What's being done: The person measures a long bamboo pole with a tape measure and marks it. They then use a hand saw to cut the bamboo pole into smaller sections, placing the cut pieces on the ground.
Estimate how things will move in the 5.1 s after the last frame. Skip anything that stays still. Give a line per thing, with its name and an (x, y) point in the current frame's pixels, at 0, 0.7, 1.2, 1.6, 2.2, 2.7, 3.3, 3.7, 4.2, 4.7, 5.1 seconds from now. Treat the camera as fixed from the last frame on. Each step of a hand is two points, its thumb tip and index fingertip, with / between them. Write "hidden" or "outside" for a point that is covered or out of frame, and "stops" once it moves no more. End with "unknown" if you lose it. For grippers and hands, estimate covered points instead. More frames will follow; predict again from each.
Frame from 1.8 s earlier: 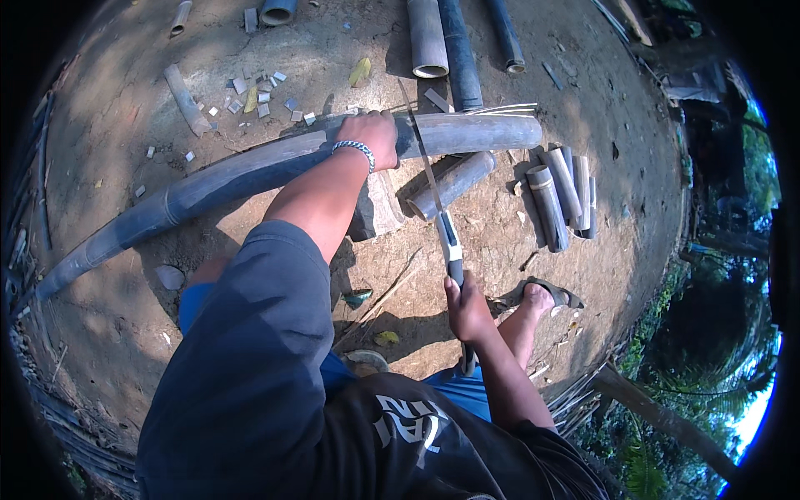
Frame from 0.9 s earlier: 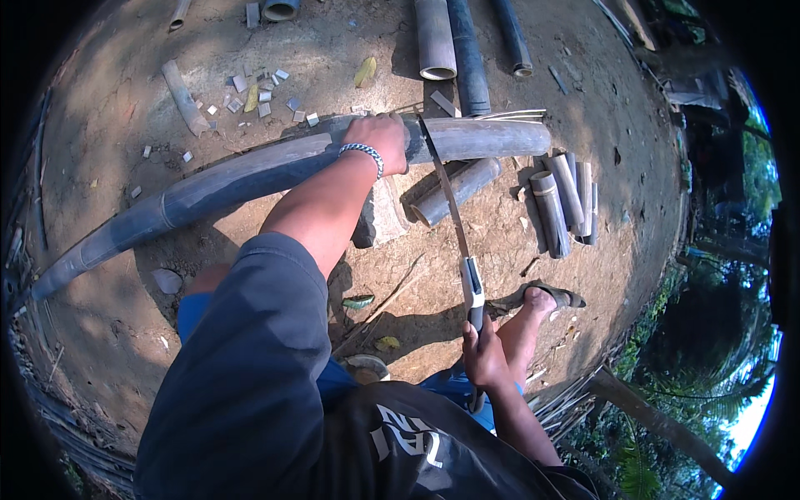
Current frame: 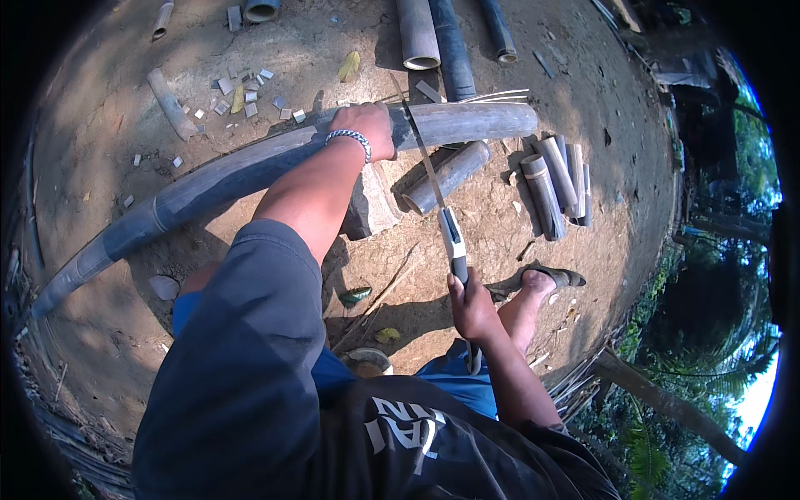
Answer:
hand saw with black and white handle: (451, 231) (461, 253) (454, 253) (454, 259) (431, 167) (449, 225) (444, 179) (440, 169) (442, 169) (460, 253) (466, 267)
long thick gray bamboo pole: (248, 171) (248, 168) (261, 163) (262, 161) (253, 165) (247, 167) (256, 162) (257, 160) (263, 159) (244, 170) (247, 168)
left hand: (388, 152)/(374, 123) (389, 148)/(376, 119) (388, 153)/(373, 123) (389, 147)/(378, 118) (392, 154)/(380, 125) (388, 153)/(374, 124) (397, 152)/(384, 121) (397, 152)/(383, 123) (403, 154)/(390, 127) (384, 148)/(370, 123) (384, 150)/(370, 121)
right hand: (450, 276)/(459, 279) (461, 295)/(471, 293) (454, 296)/(466, 293) (453, 301)/(463, 296) (436, 215)/(448, 225) (450, 269)/(457, 273) (447, 219)/(456, 230) (442, 211)/(453, 221) (442, 213)/(452, 226) (455, 280)/(463, 274) (456, 293)/(465, 288)

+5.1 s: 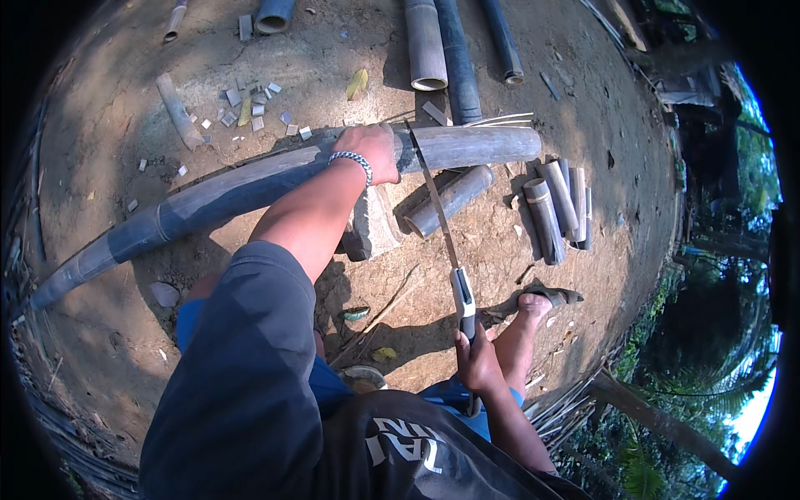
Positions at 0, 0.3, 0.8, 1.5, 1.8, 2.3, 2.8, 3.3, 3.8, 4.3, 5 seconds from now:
hand saw with black and white handle: (462, 291) (438, 198) (455, 285) (438, 203) (442, 181) (437, 210) (453, 272) (440, 191) (438, 186) (458, 281) (442, 206)
left hand: (385, 173)/(373, 143) (395, 174)/(383, 146) (386, 172)/(372, 145) (395, 176)/(382, 148) (401, 176)/(389, 144) (394, 183)/(383, 153) (383, 164)/(369, 138) (401, 170)/(388, 147) (402, 166)/(388, 142) (385, 171)/(372, 140) (398, 174)/(383, 147)
right hand: (452, 317)/(461, 311) (435, 243)/(446, 255) (450, 322)/(458, 318) (436, 250)/(446, 261) (439, 223)/(448, 236) (434, 253)/(446, 261) (444, 303)/(453, 304) (436, 235)/(447, 243) (435, 230)/(446, 242) (454, 319)/(462, 313) (437, 253)/(449, 259)

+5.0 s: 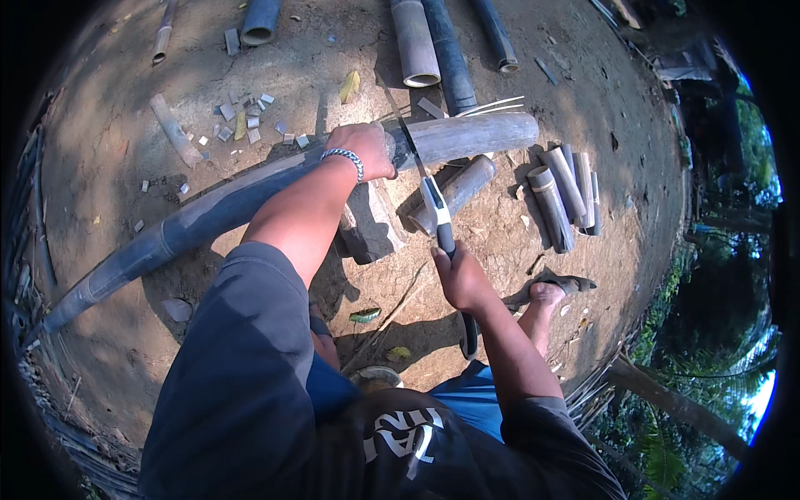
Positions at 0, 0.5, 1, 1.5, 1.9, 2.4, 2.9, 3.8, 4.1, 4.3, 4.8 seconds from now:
hand saw with black and white handle: (435, 200) (416, 171) (415, 168) (438, 261) (436, 242) (430, 209) (415, 160) (453, 262) (440, 224) (429, 176) (425, 191)
long thick gray bamboo pole: (248, 196) (241, 204) (242, 202) (239, 210) (242, 204) (237, 202) (247, 193) (233, 206) (240, 201) (251, 195) (248, 197)
left hand: (386, 173)/(368, 147) (376, 174)/(361, 146) (381, 175)/(365, 149) (376, 180)/(359, 146) (376, 178)/(359, 147) (377, 169)/(357, 146) (387, 169)/(364, 145) (369, 170)/(350, 152) (374, 170)/(357, 151) (388, 164)/(371, 143) (377, 179)/(362, 157)
right hand: (435, 249)/(450, 253) (417, 215)/(431, 221) (411, 192)/(428, 168) (438, 283)/(443, 246) (434, 257)/(439, 215) (436, 227)/(438, 190) (422, 182)/(423, 148) (455, 277)/(459, 237) (437, 230)/(437, 191) (433, 191)/(437, 156) (436, 215)/(436, 178)

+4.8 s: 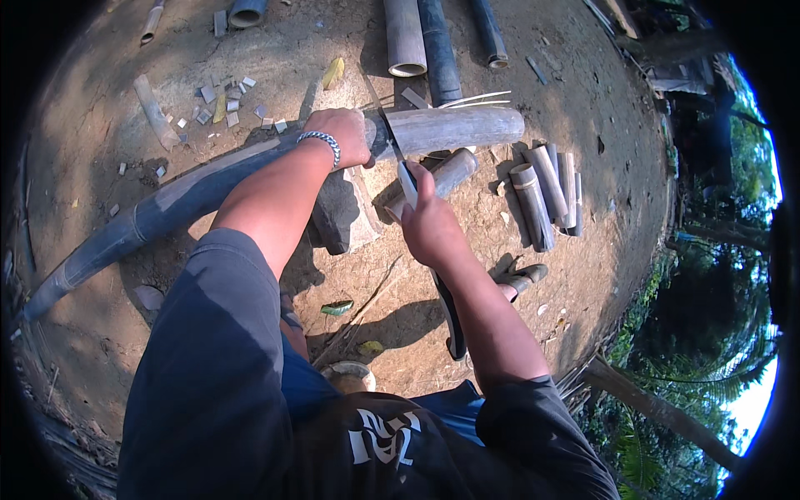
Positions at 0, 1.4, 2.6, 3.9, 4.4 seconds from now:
hand saw with black and white handle: (408, 182) (401, 154) (434, 276) (386, 185) (392, 197)
long thick gray bamboo pole: (225, 179) (227, 175) (209, 188) (216, 180) (204, 197)
left hand: (359, 167)/(345, 144) (371, 161)/(355, 133) (356, 159)/(337, 134) (352, 157)/(329, 125) (351, 158)/(336, 109)
right hand: (417, 208)/(419, 170) (411, 180)/(411, 147) (430, 255)/(432, 213) (397, 213)/(398, 172) (400, 300)/(426, 253)

